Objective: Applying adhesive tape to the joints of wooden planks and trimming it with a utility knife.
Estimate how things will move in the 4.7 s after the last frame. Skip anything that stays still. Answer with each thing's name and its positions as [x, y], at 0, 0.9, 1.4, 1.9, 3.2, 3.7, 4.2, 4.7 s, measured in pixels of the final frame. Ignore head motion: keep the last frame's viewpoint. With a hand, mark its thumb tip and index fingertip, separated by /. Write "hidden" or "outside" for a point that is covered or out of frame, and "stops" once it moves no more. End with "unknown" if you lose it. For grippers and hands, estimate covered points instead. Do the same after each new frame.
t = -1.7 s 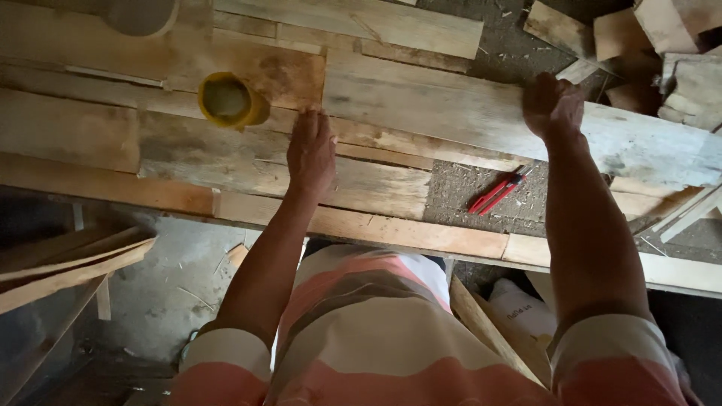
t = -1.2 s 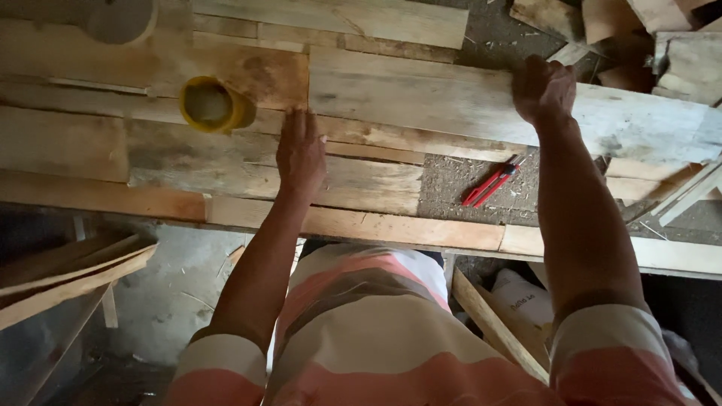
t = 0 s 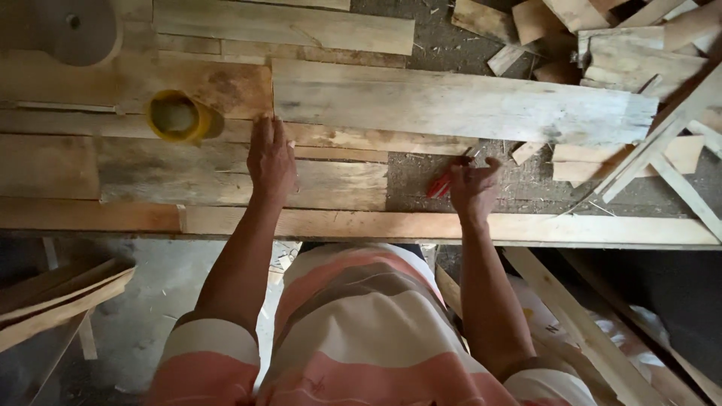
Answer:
red utility knife: [449, 176] [483, 188] [462, 142] [457, 135] [456, 132] [458, 139] [471, 123] [449, 109]
left hand: [291, 142]/[275, 117] [294, 146]/[274, 116] [291, 146]/[276, 115] [291, 144]/[277, 115] [379, 111]/[384, 99] [419, 137]/[441, 107] [415, 119]/[438, 108] [417, 119]/[435, 107]
right hand: [459, 167]/[488, 158] [483, 182]/[498, 177] [469, 157]/[471, 141] [465, 153]/[461, 137] [461, 145]/[456, 133] [465, 143]/[458, 137] [475, 139]/[475, 119] [454, 138]/[462, 99]

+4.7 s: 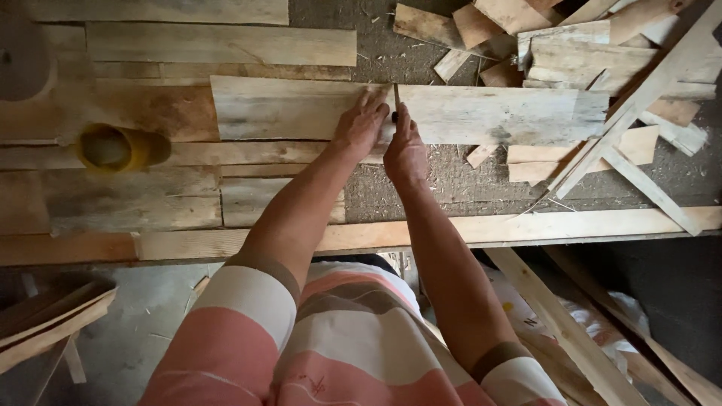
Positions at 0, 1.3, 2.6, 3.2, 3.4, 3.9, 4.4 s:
red utility knife: [398, 111] [396, 116] [397, 147] [396, 162] [395, 164] [398, 170] [397, 108]
left hand: [365, 124]/[382, 110] [382, 114]/[384, 92] [378, 139]/[388, 119] [376, 134]/[387, 97] [376, 138]/[386, 99] [360, 128]/[386, 102] [369, 124]/[385, 98]
right hand: [403, 142]/[405, 102] [403, 133]/[396, 112] [403, 164]/[396, 136] [401, 182]/[396, 151] [398, 185]/[397, 158] [406, 190]/[399, 166] [402, 134]/[403, 99]

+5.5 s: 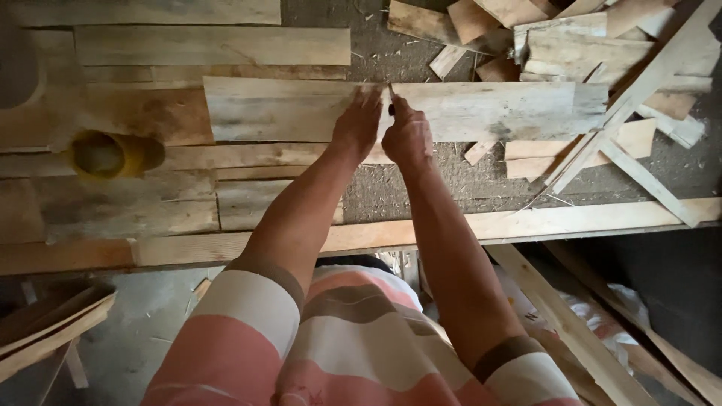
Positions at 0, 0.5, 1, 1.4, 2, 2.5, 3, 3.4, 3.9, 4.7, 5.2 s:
red utility knife: [394, 107] [392, 113] [393, 146] [392, 163] [393, 170] [394, 172] [389, 173] [389, 174] [394, 175] [399, 124] [392, 109]
left hand: [374, 117]/[380, 99] [366, 125]/[380, 99] [375, 123]/[383, 102] [387, 138]/[383, 99] [368, 133]/[381, 100] [361, 130]/[381, 102] [364, 130]/[379, 100] [361, 133]/[381, 101] [359, 126]/[377, 101] [364, 131]/[379, 98] [367, 119]/[383, 94]
right hand: [404, 124]/[395, 104] [403, 135]/[392, 112] [400, 165]/[393, 138] [399, 182]/[393, 152] [400, 189]/[395, 163] [398, 188]/[393, 168] [403, 198]/[391, 170] [399, 201]/[392, 169] [401, 189]/[395, 170] [403, 145]/[405, 118] [399, 133]/[398, 100]

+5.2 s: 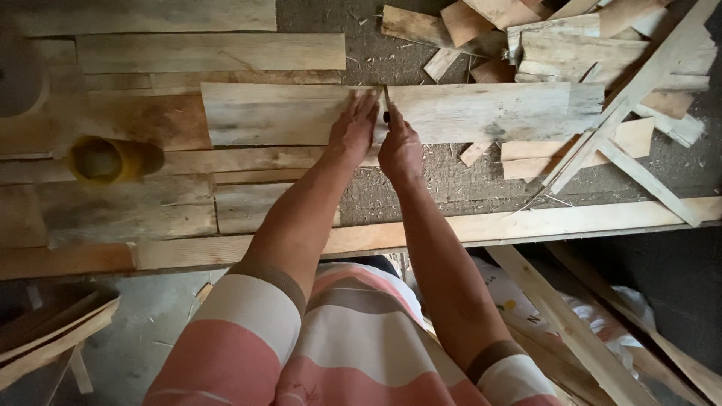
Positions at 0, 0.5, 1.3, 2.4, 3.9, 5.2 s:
red utility knife: [388, 112] [388, 114] [383, 119] [386, 156] [489, 191] [489, 191]
wide pale wooden plank: [402, 114] [402, 116] [402, 118] [408, 114] [401, 112] [392, 131]
left hand: [364, 122]/[379, 97] [360, 125]/[377, 100] [367, 121]/[369, 94] [373, 136]/[371, 103] [363, 144]/[374, 116] [358, 152]/[363, 150]
right hand: [395, 135]/[394, 103] [395, 137]/[391, 102] [390, 137]/[382, 111] [390, 184]/[386, 150] [462, 135]/[488, 131] [463, 133]/[456, 137]

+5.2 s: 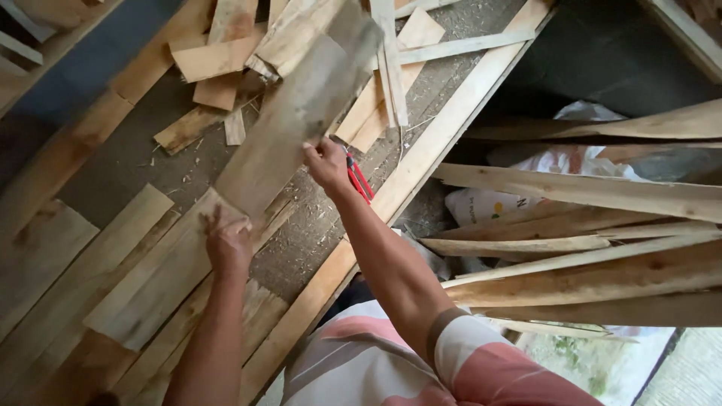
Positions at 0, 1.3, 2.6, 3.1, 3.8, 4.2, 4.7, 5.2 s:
wide pale wooden plank: [254, 189] [230, 173] [260, 134] [264, 138] [279, 130] [101, 203] [113, 218] [166, 210]
gray-stained plank offcut: hidden hidden hidden hidden hidden [383, 56] [376, 56] [371, 16]
left hand: [247, 225]/[249, 220] [243, 212]/[234, 205] [252, 186]/[252, 186] [265, 185]/[268, 183] [283, 186]/[283, 188] [247, 160]/[247, 171] [237, 171]/[224, 173] [268, 181]/[265, 179]
right hand: [305, 144]/[305, 150] [272, 150]/[279, 158] [320, 129]/[319, 140] [331, 133]/[336, 145] [333, 122]/[331, 133] [327, 123]/[321, 139] [325, 106]/[319, 118] [283, 96]/[278, 97]

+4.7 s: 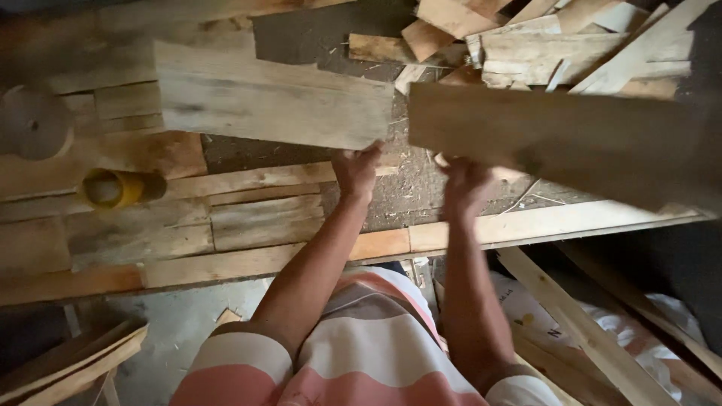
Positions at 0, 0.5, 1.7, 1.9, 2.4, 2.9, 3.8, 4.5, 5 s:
wide pale wooden plank: [276, 101] [305, 124] [291, 134] [285, 133] [284, 130] [282, 130] [280, 130] [295, 120] [258, 147]
gray-stained plank offcut: [558, 138] [573, 103] stops
left hand: [381, 138]/[369, 132] [391, 163]/[388, 159] [214, 190]/[207, 172] [215, 191]/[207, 171] [217, 191]/[210, 164] [217, 189]/[212, 165] [215, 191]/[211, 165] [210, 171]/[195, 169] [230, 129]/[248, 133]
right hand: [487, 143]/[473, 149] [459, 111]/[451, 108] [372, 115]/[381, 122] [364, 115]/[369, 120] [373, 115]/[376, 113] [364, 115]/[373, 116] [367, 109]/[369, 112] [372, 104]/[372, 105] [351, 185]/[351, 169]

